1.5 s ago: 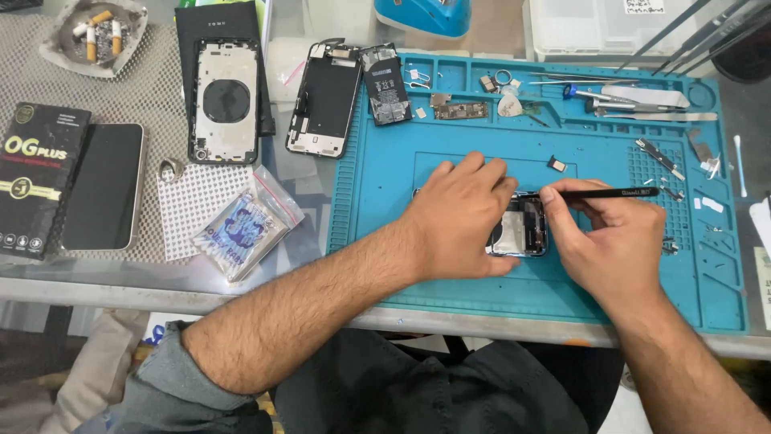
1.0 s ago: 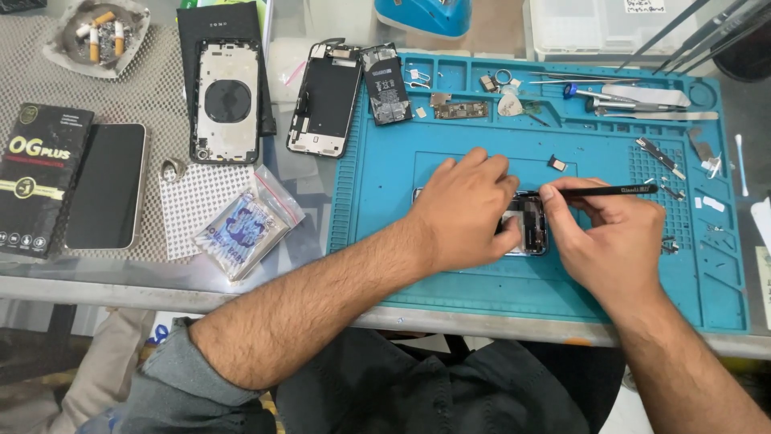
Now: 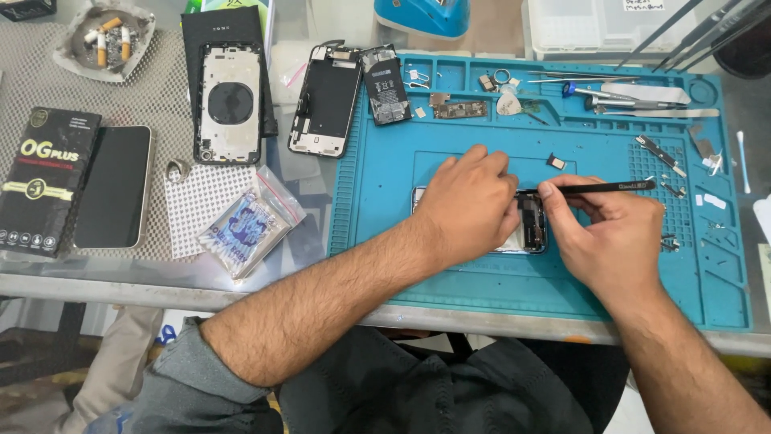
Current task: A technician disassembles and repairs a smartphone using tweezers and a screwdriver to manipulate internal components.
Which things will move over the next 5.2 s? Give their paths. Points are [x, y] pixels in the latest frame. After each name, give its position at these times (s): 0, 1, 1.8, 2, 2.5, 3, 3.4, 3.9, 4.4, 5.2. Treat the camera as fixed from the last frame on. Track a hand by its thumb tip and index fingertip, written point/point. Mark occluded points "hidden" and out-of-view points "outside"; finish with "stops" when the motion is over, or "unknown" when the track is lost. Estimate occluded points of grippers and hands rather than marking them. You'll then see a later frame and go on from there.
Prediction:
black spudger pry tool: [590, 188] [595, 187] [602, 183] [607, 181] [613, 178] [700, 157] [658, 110] [644, 106] stops
small square silver phone component: hidden hidden hidden hidden hidden [582, 236] [582, 236] [582, 236] [582, 236] [570, 203]
left hand: [514, 202]/[495, 205] [490, 197]/[493, 209] [507, 196]/[493, 204] [519, 192]/[494, 200] [489, 192]/[489, 206] [483, 230]/[483, 175] [485, 274]/[472, 182] [473, 268]/[467, 182] stops
right hand: [547, 187]/[546, 188] [547, 185]/[546, 193] [554, 184]/[552, 181] [558, 179]/[556, 181] [561, 175]/[559, 176] [625, 152]/[616, 150] [658, 122]/[663, 108] [659, 109]/[661, 94] [587, 255]/[576, 221] [576, 222]/[571, 193]

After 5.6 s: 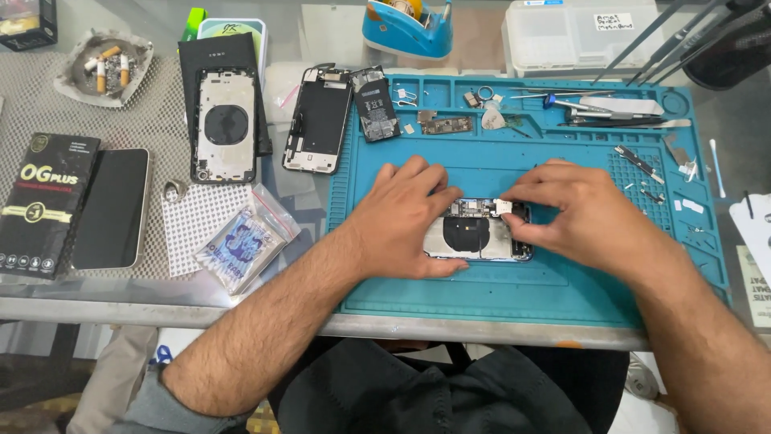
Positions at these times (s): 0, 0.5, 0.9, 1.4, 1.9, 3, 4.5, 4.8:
left hand: [462, 273]/[457, 197] [463, 272]/[456, 196] [463, 272]/[456, 196] [463, 273]/[458, 197] [464, 272]/[456, 198] [463, 272]/[456, 196] [471, 269]/[474, 197] [479, 271]/[474, 195]
right hand: [504, 220]/[499, 200] [498, 220]/[495, 201] [500, 224]/[497, 202] [502, 225]/[497, 206] [494, 228]/[485, 217] [587, 213]/[575, 197] [717, 151]/[730, 127] [607, 126]/[602, 102]

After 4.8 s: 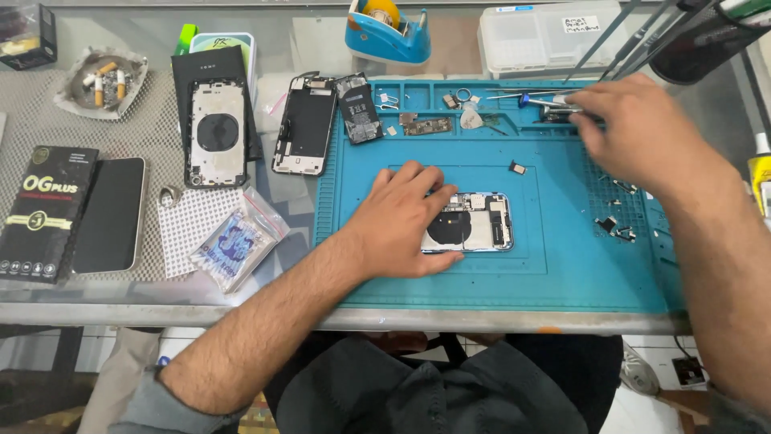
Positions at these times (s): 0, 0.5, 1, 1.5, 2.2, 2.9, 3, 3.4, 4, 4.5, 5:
blue-capped precision screwdriver: [557, 105] [549, 103] [554, 102] [588, 101] [576, 113] [551, 147] [549, 149] [566, 139] [530, 209] [533, 212] [536, 200]
left hand: [459, 261]/[452, 189] [474, 265]/[447, 195] [468, 261]/[457, 188] [468, 262]/[461, 191] [469, 262]/[464, 188] [469, 262]/[462, 190] [469, 262]/[461, 188] [481, 216]/[473, 183] [487, 190]/[499, 178] [487, 186]/[495, 178] [487, 185]/[494, 184]
right hand: [576, 119]/[570, 98] [558, 105]/[551, 103] [555, 106]/[551, 101] [573, 115]/[592, 78] [558, 132]/[597, 70] [543, 155]/[540, 142] [540, 156]/[537, 144] [543, 144]/[545, 145] [509, 182]/[503, 184] [503, 188]/[499, 182] [500, 189]/[501, 175]

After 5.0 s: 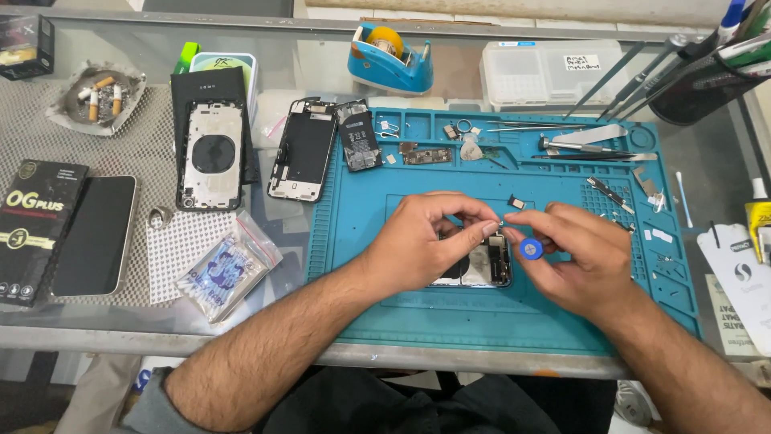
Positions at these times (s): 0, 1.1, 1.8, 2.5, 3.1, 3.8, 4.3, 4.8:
blue-capped precision screwdriver: [543, 246] [535, 237] [541, 246] [539, 254] [534, 254] [515, 239] [510, 242] [517, 238]
left hand: [493, 227]/[500, 226] [496, 231]/[500, 229] [492, 223]/[501, 224] [494, 226]/[500, 224] [496, 227]/[502, 229] [460, 241]/[472, 232] [457, 239]/[471, 227] [455, 237]/[470, 226]
right hand: [506, 231]/[508, 218] [507, 229]/[506, 217] [505, 233]/[506, 218] [508, 234]/[506, 217] [503, 235]/[506, 225] [502, 245]/[496, 229] stops

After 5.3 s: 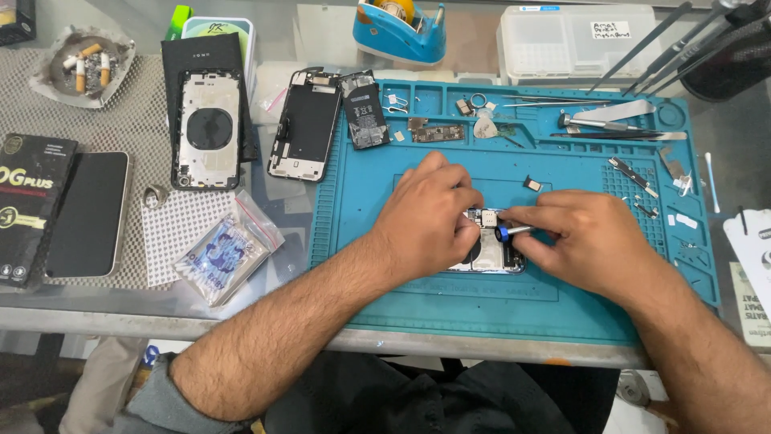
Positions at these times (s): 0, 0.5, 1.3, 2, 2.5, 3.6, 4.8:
black spudger pry tool: [606, 135] [606, 135] [606, 135] [606, 135] [624, 142] [689, 93] [615, 226]
blue-capped precision screwdriver: [528, 229] [529, 226] [588, 156] [480, 136] [462, 127] [463, 131] [472, 137]
left hand: [466, 221]/[480, 209] [463, 220]/[481, 209] [491, 249]/[492, 211] [464, 172]/[476, 156] [456, 161]/[460, 142] [455, 161]/[459, 144] [464, 164]/[468, 145]
right hand: [518, 234]/[502, 215] [519, 233]/[502, 213] [566, 163]/[572, 159] [603, 139]/[599, 112] [628, 147]/[628, 140] [615, 135]/[632, 122] [533, 226]/[524, 209]

